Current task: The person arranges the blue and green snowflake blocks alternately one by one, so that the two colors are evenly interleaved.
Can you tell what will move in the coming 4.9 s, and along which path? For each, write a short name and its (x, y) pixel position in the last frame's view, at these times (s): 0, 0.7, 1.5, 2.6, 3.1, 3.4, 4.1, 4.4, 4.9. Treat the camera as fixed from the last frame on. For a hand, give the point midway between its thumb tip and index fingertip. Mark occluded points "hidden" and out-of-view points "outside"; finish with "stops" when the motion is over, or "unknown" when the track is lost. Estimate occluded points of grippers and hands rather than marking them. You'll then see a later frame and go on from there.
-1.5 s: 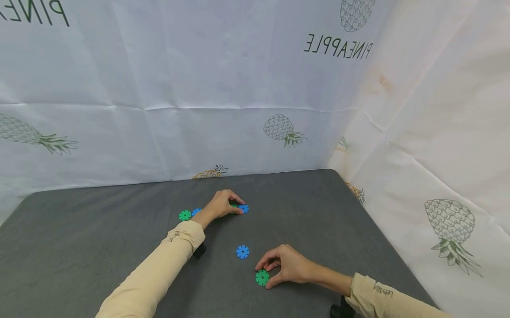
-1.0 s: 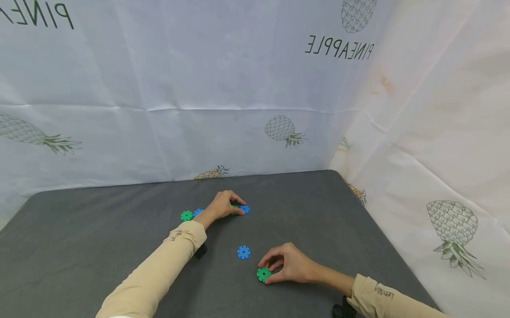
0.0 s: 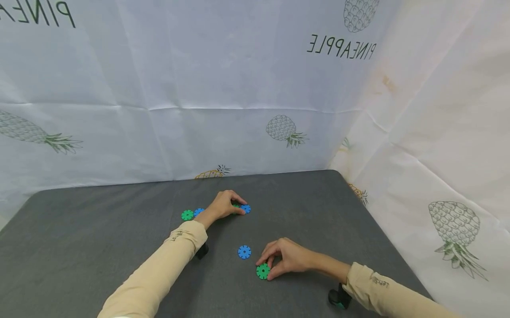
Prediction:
green snowflake block: (263, 271) (263, 253) (261, 235) (260, 217) (259, 210) stops
right hand: (261, 276) (263, 259) (262, 240) (260, 222) (257, 214) (255, 211) stops

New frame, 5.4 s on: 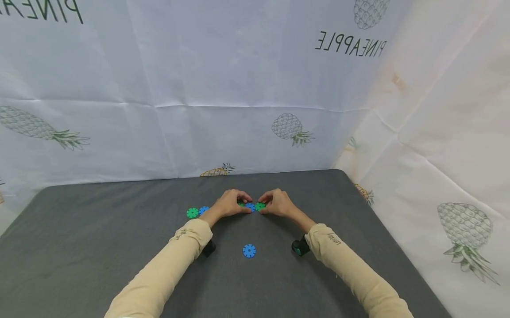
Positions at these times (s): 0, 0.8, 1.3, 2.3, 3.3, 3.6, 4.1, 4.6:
blue snowflake block: (249, 251) (249, 251) (249, 251) (248, 251) (251, 255) (251, 255) (255, 251) (260, 246)
right hand: (259, 209) (260, 230) (248, 253) (247, 254) (248, 259) (249, 258) (254, 253) (258, 248)

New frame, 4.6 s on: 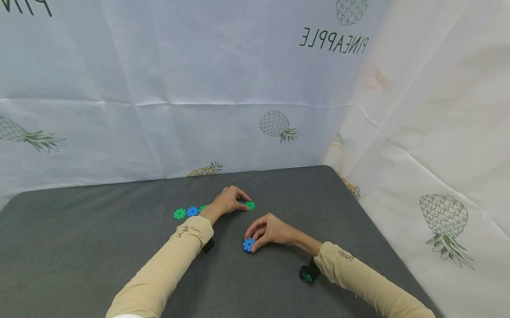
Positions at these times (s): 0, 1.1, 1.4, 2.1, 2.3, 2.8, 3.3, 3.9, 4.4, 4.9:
blue snowflake block: (249, 245) (248, 242) (247, 240) (257, 224) (261, 219) (267, 210) (266, 206) (261, 203) stops
right hand: (247, 247) (244, 248) (243, 244) (254, 227) (257, 222) (264, 214) (263, 209) (258, 206) stops

